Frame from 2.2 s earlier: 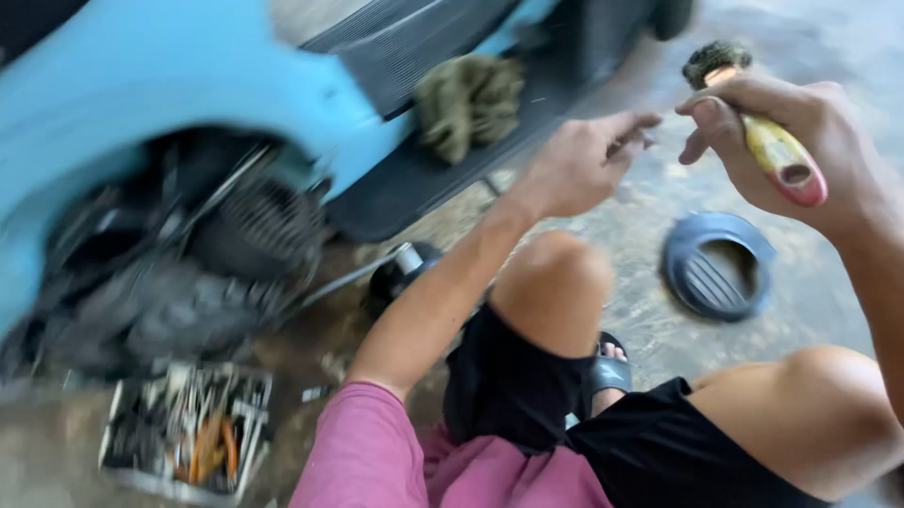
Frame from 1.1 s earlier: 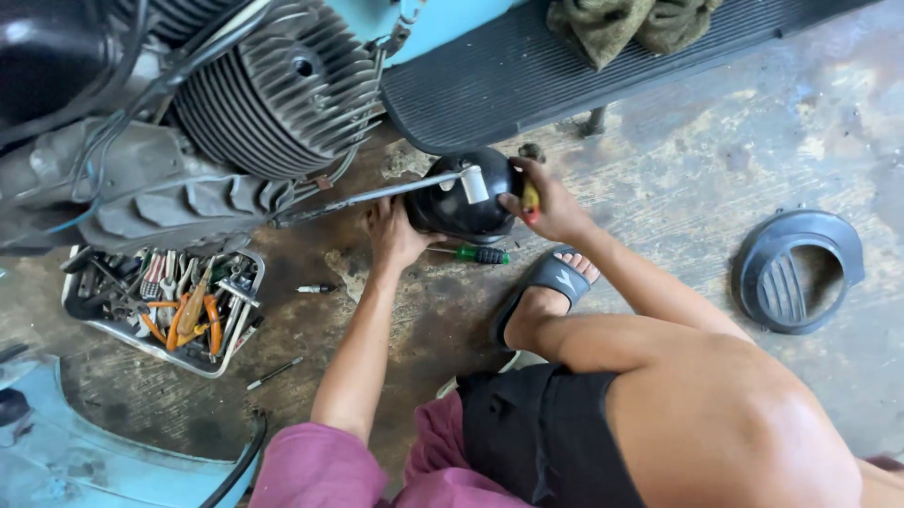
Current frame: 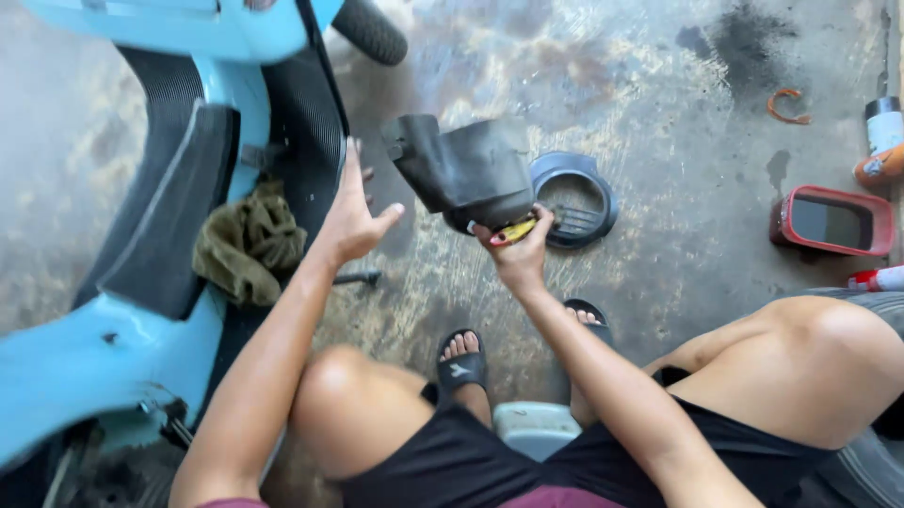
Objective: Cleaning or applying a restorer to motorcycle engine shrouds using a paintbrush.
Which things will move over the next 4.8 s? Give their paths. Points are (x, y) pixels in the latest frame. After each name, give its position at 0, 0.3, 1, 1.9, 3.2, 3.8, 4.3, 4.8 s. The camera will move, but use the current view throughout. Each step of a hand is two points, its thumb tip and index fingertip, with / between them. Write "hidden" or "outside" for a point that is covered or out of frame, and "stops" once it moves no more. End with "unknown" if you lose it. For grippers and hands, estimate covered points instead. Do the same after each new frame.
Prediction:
yellow paintbrush with red tip: (517, 230) (502, 233) (522, 226) (527, 217) (548, 202) (513, 225) (515, 222) (558, 196)
black domed cylinder shroud: (463, 169) (458, 163) (434, 200) (451, 226) (452, 233) (458, 242) (460, 246) (467, 246)
left hand: (398, 212)/(350, 144) (465, 213)/(399, 165) (454, 229)/(386, 182) (474, 270)/(421, 199) (471, 252)/(441, 216) (478, 249)/(449, 230) (476, 248)/(443, 230) (467, 252)/(445, 230)
right hand: (472, 233)/(529, 207) (459, 230)/(508, 212) (500, 217)/(501, 216) (505, 213)/(503, 202) (521, 192)/(520, 178) (487, 221)/(487, 213) (490, 220)/(493, 215) (527, 189)/(521, 172)

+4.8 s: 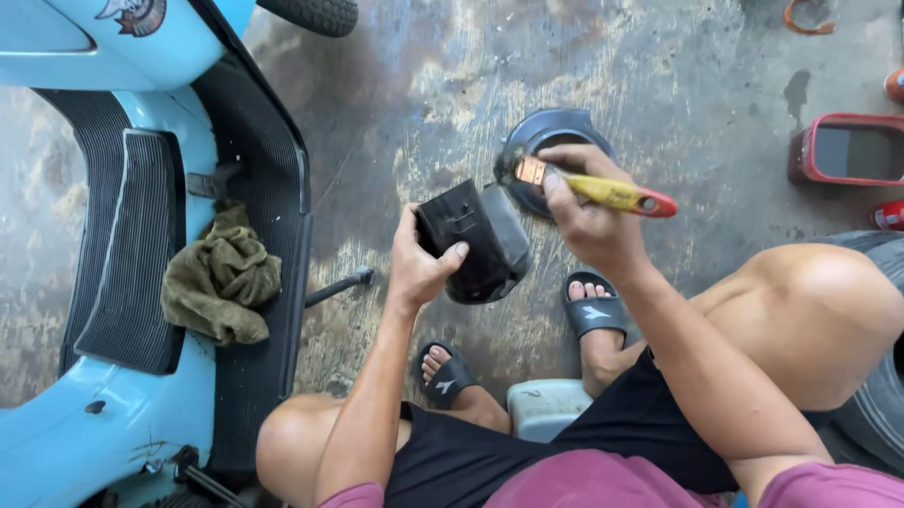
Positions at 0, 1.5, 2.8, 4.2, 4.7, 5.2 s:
yellow paintbrush with red tip: (586, 186) (526, 218) (519, 251) (515, 238) (529, 208) (520, 222)
black domed cylinder shroud: (473, 241) (449, 236) (428, 215) (444, 218) (455, 230) (449, 222)
left hand: (473, 246)/(446, 218) (451, 235)/(418, 185) (390, 214)/(378, 185) (425, 228)/(385, 177) (443, 240)/(407, 189) (441, 233)/(399, 197)
right hand: (547, 177)/(540, 155) (493, 211)/(482, 201) (484, 243)/(477, 231) (484, 244)/(477, 228) (491, 205)/(485, 189) (484, 219)/(475, 197)

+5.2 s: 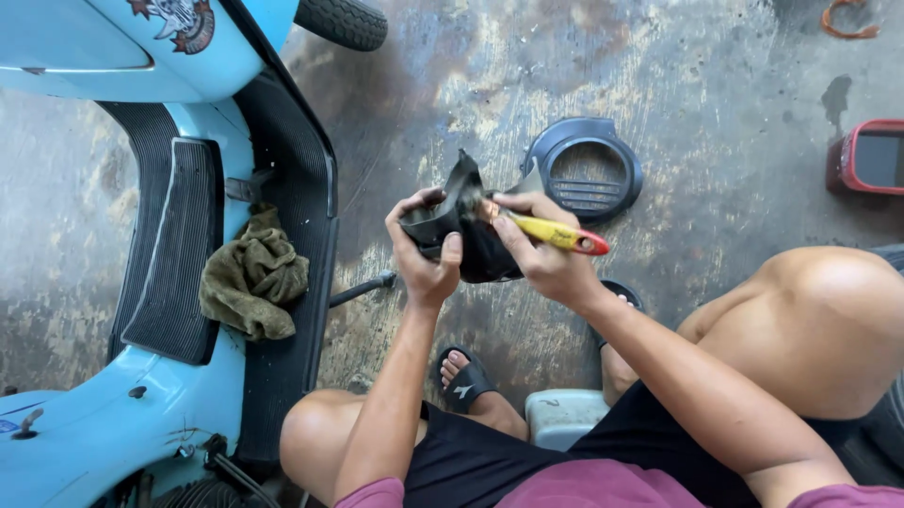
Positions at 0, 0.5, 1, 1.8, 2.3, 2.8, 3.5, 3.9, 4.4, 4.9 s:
yellow paintbrush with red tip: (534, 227) (517, 249) (530, 228) (528, 230) (515, 270) (528, 254) (544, 208) (512, 263) (540, 232) (546, 231)
black domed cylinder shroud: (466, 226) (439, 219) (457, 234) (460, 240) (435, 225) (443, 228) (455, 229) (437, 224) (437, 217) (434, 214)
left hand: (458, 236)/(421, 202) (431, 212)/(399, 192) (449, 226)/(424, 197) (449, 227)/(426, 195) (406, 217)/(385, 186) (419, 224)/(395, 198) (433, 222)/(405, 200) (416, 216)/(393, 197) (395, 211)/(374, 195) (376, 212)/(361, 199)
right hand: (499, 223)/(491, 202) (480, 251)/(477, 236) (490, 229)/(485, 211) (490, 229)/(486, 216) (477, 265)/(473, 249) (487, 242)/(485, 233) (518, 191)/(517, 186) (473, 247)/(476, 238) (506, 214)/(509, 210) (515, 215)/(515, 208)

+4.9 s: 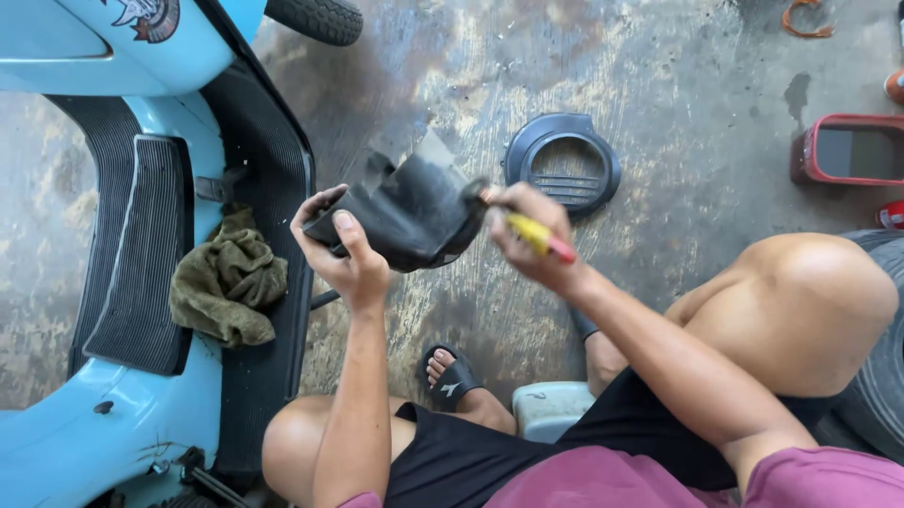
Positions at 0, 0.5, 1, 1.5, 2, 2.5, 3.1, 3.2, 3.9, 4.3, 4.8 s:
yellow paintbrush with red tip: (523, 226) (506, 257) (531, 232) (539, 213) (492, 273) (503, 240) (514, 224) (483, 245) (489, 259) (536, 197) (511, 233)
black domed cylinder shroud: (407, 212) (401, 212) (412, 220) (432, 228) (420, 218) (409, 217) (403, 216) (404, 218) (406, 219) (415, 222) (406, 219)
left hand: (345, 212)/(328, 198) (348, 216)/(333, 197) (347, 224)/(329, 192) (368, 224)/(355, 184) (377, 212)/(360, 182) (349, 186)/(330, 187) (324, 189)/(324, 207) (333, 188)/(332, 208) (350, 193)/(330, 207) (324, 192)/(331, 209) (329, 189)/(330, 204)
right hand: (490, 211)/(490, 203) (465, 244)/(467, 232) (496, 213)/(494, 204) (503, 192)/(505, 179) (463, 267)/(466, 262) (479, 247)/(483, 239) (490, 216)/(484, 193) (459, 239)/(448, 219) (464, 250)/(462, 243) (519, 185)/(508, 166) (487, 224)/(488, 212)

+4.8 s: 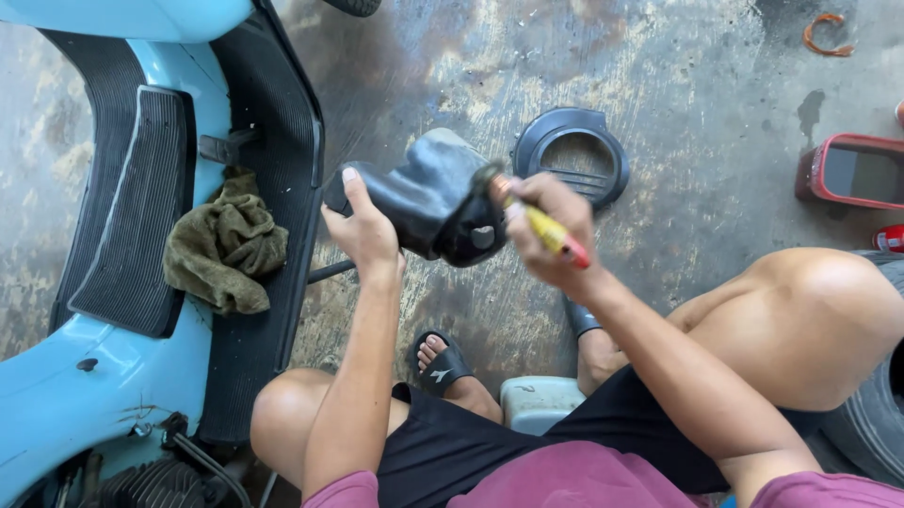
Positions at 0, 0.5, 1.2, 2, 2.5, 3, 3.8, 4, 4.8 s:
yellow paintbrush with red tip: (535, 220) (520, 239) (518, 233) (559, 179) (566, 178) (558, 191) (563, 193) (566, 183) (541, 204)
black domed cylinder shroud: (428, 198) (426, 192) (421, 170) (431, 193) (435, 172) (436, 140) (473, 123) (466, 130) (438, 134)
left hand: (356, 158)/(353, 175) (358, 161)/(352, 179) (355, 159)/(345, 170) (326, 162)/(341, 183) (393, 176)/(341, 165) (494, 210)/(365, 158) (464, 191)/(461, 184) (476, 190)/(458, 186) (472, 196)/(453, 193)
right hand: (512, 208)/(514, 197) (498, 227)/(499, 221) (496, 232)/(489, 217) (526, 180)/(535, 158) (517, 193)/(554, 151) (503, 206)/(552, 159) (510, 203)/(554, 172) (526, 176)/(553, 156) (509, 185)/(506, 165)

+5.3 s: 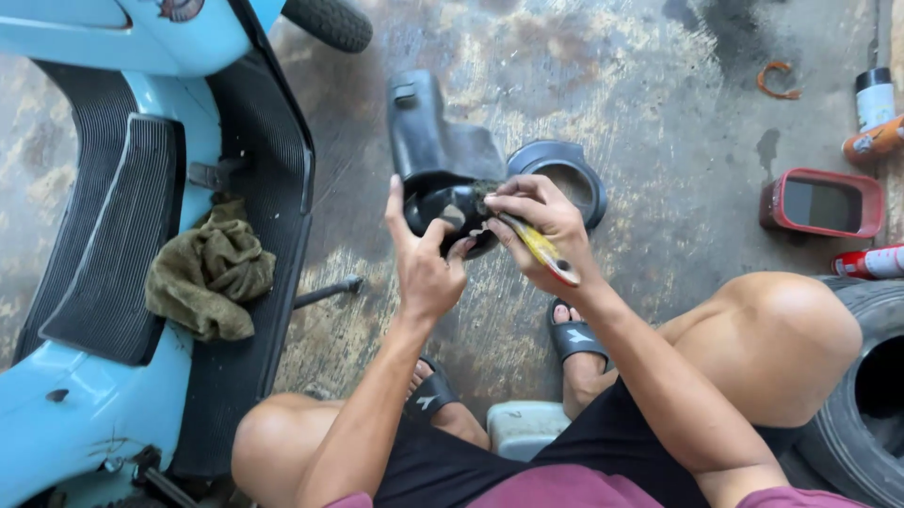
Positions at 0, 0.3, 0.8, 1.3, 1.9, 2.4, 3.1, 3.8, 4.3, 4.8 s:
yellow paintbrush with red tip: (525, 236) (530, 222) (517, 232) (566, 197) (560, 213) (582, 203) (592, 217) (620, 206) (597, 202) (761, 167)
black domed cylinder shroud: (444, 167) (452, 175) (450, 176) (454, 176) (462, 175) (467, 180) (455, 170) (432, 150) (447, 160) (478, 160)
left hand: (474, 235)/(459, 230) (477, 238)/(462, 234) (478, 242)/(462, 237) (469, 240)/(451, 236) (475, 242)/(457, 236) (466, 238)/(446, 234) (453, 237)/(435, 240) (438, 232)/(419, 234) (457, 242)/(437, 242) (424, 242)/(422, 241)
right hand: (490, 219)/(488, 202) (482, 223)/(488, 210) (472, 235)/(477, 223) (518, 205)/(524, 195) (507, 216)/(513, 207) (532, 207)/(537, 195) (538, 214)/(542, 203) (559, 207)/(565, 196) (540, 212)/(544, 204) (717, 142)/(709, 137)

